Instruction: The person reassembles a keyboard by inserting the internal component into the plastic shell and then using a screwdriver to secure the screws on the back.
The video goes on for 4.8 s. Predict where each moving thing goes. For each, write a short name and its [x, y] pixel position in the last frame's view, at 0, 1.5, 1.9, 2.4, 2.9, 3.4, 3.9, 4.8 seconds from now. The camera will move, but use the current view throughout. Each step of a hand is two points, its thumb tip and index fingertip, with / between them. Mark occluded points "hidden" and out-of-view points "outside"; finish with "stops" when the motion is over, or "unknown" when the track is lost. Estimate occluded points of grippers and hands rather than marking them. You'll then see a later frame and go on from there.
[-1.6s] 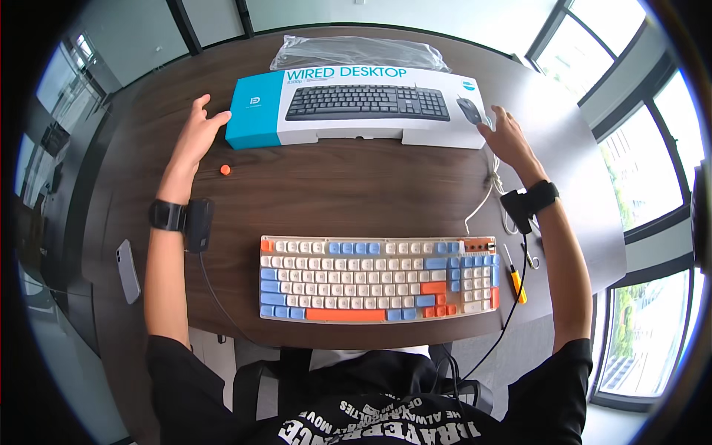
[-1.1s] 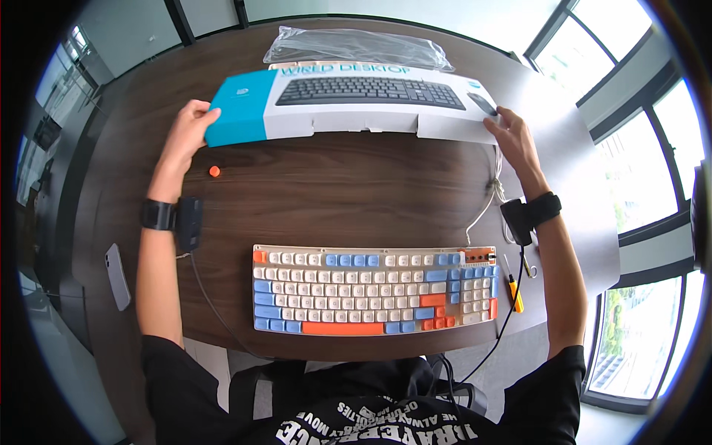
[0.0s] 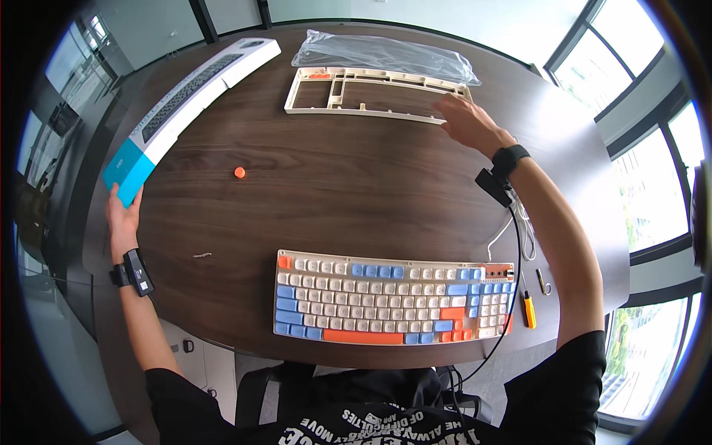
cream plastic keyboard shell frame: [378, 93] [377, 170] [354, 279] [319, 212] [267, 213] [252, 221] [252, 221] [255, 229]
wired keyboard with white, blue and orange keys: [397, 298] [397, 298] [397, 298] [397, 298] [397, 298] [402, 296] [404, 296] [405, 286]
left hand: [114, 183]/[122, 179] [160, 256]/[183, 221] [211, 285]/[236, 263] [149, 304]/[163, 274] [136, 321]/[146, 299] [136, 328]/[149, 309] stops
right hand: [445, 128]/[434, 108] [524, 212]/[510, 206] [510, 299]/[499, 287] [522, 315]/[537, 288] [503, 303]/[518, 289] [483, 290]/[514, 273] [496, 286]/[508, 276] [522, 273]/[515, 271]

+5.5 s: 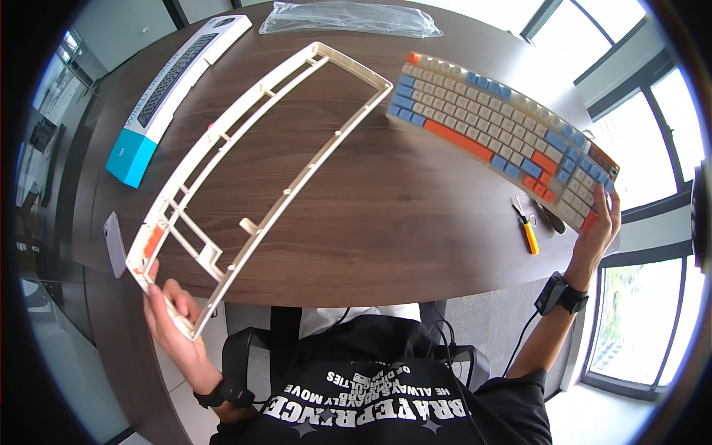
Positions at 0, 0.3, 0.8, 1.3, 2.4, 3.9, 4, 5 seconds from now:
cream plastic keyboard shell frame: [254, 172] [296, 194] [323, 203] [344, 209] [346, 199] [323, 207] [323, 210] [328, 217]
wired keyboard with white, blue and orange keys: [506, 128] [512, 134] [527, 151] [534, 182] [506, 156] [339, 193] [339, 193] [352, 204]
left hand: [149, 285]/[156, 260] [205, 273]/[212, 250] [248, 284]/[249, 259] [274, 308]/[276, 287] [276, 310]/[288, 292] [326, 294]/[357, 299] [327, 294]/[357, 299] [341, 300]/[360, 296]
right hand: [596, 186]/[600, 182] [600, 194]/[612, 191] [596, 199]/[618, 198] [590, 208]/[630, 210] [598, 178]/[655, 189] [365, 278]/[342, 271] [364, 279]/[340, 269] [384, 300]/[342, 269]

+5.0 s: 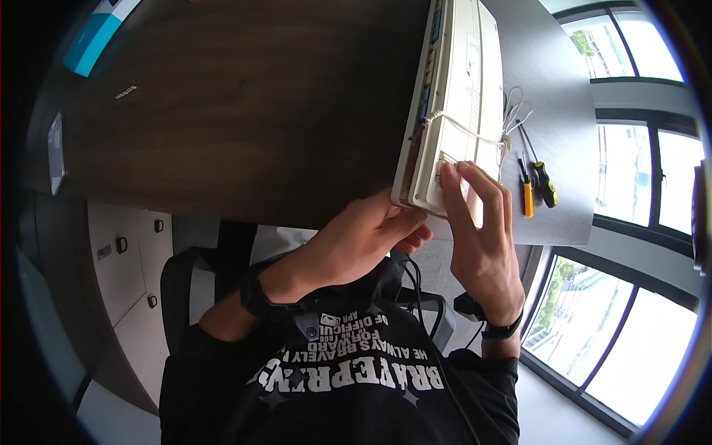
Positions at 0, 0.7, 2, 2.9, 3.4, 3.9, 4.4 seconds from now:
cream plastic keyboard shell frame: [418, 100] [421, 84] [346, 78] [360, 75] [369, 77] [361, 87] [360, 94]
wired keyboard with white, blue and orange keys: [465, 95] [460, 90] [387, 107] [374, 132] [367, 139] [363, 139] [360, 146]
left hand: [418, 211]/[430, 209] [425, 207]/[428, 202] [280, 225]/[279, 223] [200, 148]/[210, 132] [184, 103]/[188, 86] [203, 91]/[203, 66] [224, 87]/[223, 69]
right hand: [461, 219]/[444, 168] [465, 232]/[434, 183] outside/[437, 6] [482, 63]/[480, 86] [489, 117]/[489, 144] [509, 145]/[498, 158] [510, 147]/[502, 160]

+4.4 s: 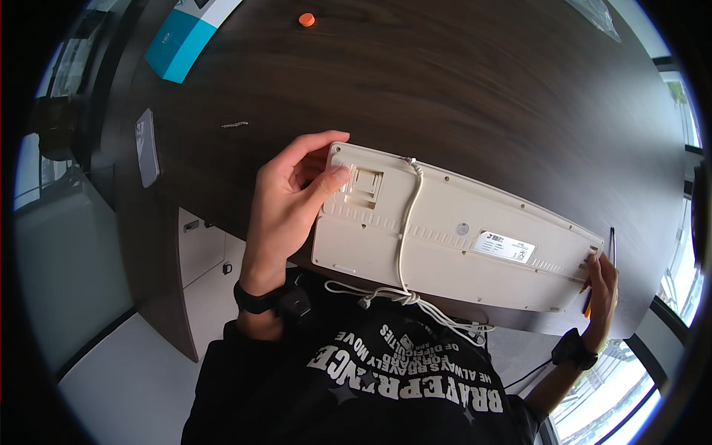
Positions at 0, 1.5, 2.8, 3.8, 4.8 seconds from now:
cream plastic keyboard shell frame: [478, 184] [461, 173] hidden [457, 172] [372, 155]
wired keyboard with white, blue and orange keys: [465, 238] [448, 227] [447, 226] [451, 209] [436, 208]
left hand: [347, 169]/[345, 138] [342, 173]/[339, 138] [345, 234]/[318, 148] [354, 199]/[327, 155] [360, 204]/[335, 162]
right hand: [594, 253]/[584, 255] [450, 257]/[477, 180] [439, 297]/[433, 197] [420, 253]/[426, 248] [432, 162]/[424, 148]

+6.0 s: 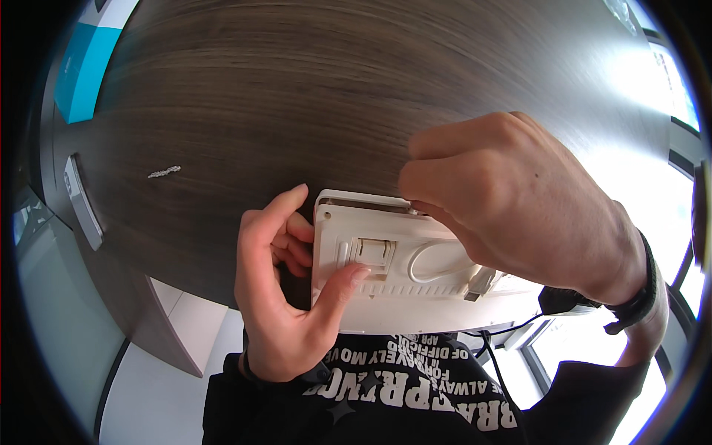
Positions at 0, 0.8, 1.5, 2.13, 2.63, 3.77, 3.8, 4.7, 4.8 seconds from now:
cream plastic keyboard shell frame: [367, 197] [383, 200] [396, 240] [405, 274] [428, 277] [448, 258] [447, 257] [534, 271] [535, 271]
wired keyboard with white, blue and orange keys: [456, 273] [457, 275] [468, 305] [443, 307] [442, 314] [443, 301] [444, 301] [529, 307] [531, 307]
left hand: [356, 266]/[304, 201] [355, 250]/[319, 192] [369, 285]/[338, 232] [375, 312]/[377, 264] [382, 325]/[389, 288] [251, 299]/[269, 264] [240, 296]/[259, 261] [269, 326]/[279, 280] [282, 326]/[287, 276]
right hand: [432, 199]/[444, 201] [445, 241]/[445, 201] [453, 281]/[457, 242] [440, 320]/[429, 266] [450, 328]/[448, 270] [598, 284]/[614, 236] [604, 280]/[615, 238] [601, 292]/[602, 253] [603, 292]/[604, 254]

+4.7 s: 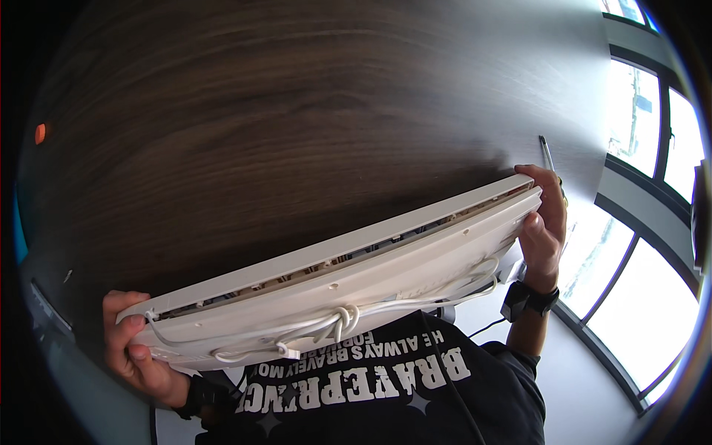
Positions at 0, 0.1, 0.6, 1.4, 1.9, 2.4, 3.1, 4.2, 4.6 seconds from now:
cream plastic keyboard shell frame: [350, 241] [352, 241] [358, 246] [312, 256] [317, 250] [335, 265] [346, 254] [351, 238] [354, 243]
wired keyboard with white, blue and orange keys: [356, 289] [359, 289] [364, 289] [324, 303] [326, 297] [340, 304] [351, 297] [356, 288] [358, 294]
left hand: [138, 349]/[139, 316] [141, 347]/[141, 312] [140, 341]/[135, 302] [154, 351]/[143, 309] [181, 327]/[152, 306] [187, 338]/[162, 295] [198, 348]/[181, 302] [191, 294]/[197, 286] [198, 291]/[192, 287]
right hand: [526, 220]/[520, 167] [530, 220]/[524, 167] [538, 224]/[532, 183] [526, 224]/[537, 179] [528, 223]/[533, 180] [533, 235]/[535, 177] [546, 212]/[549, 174] [540, 205]/[539, 170] [538, 207]/[536, 171]

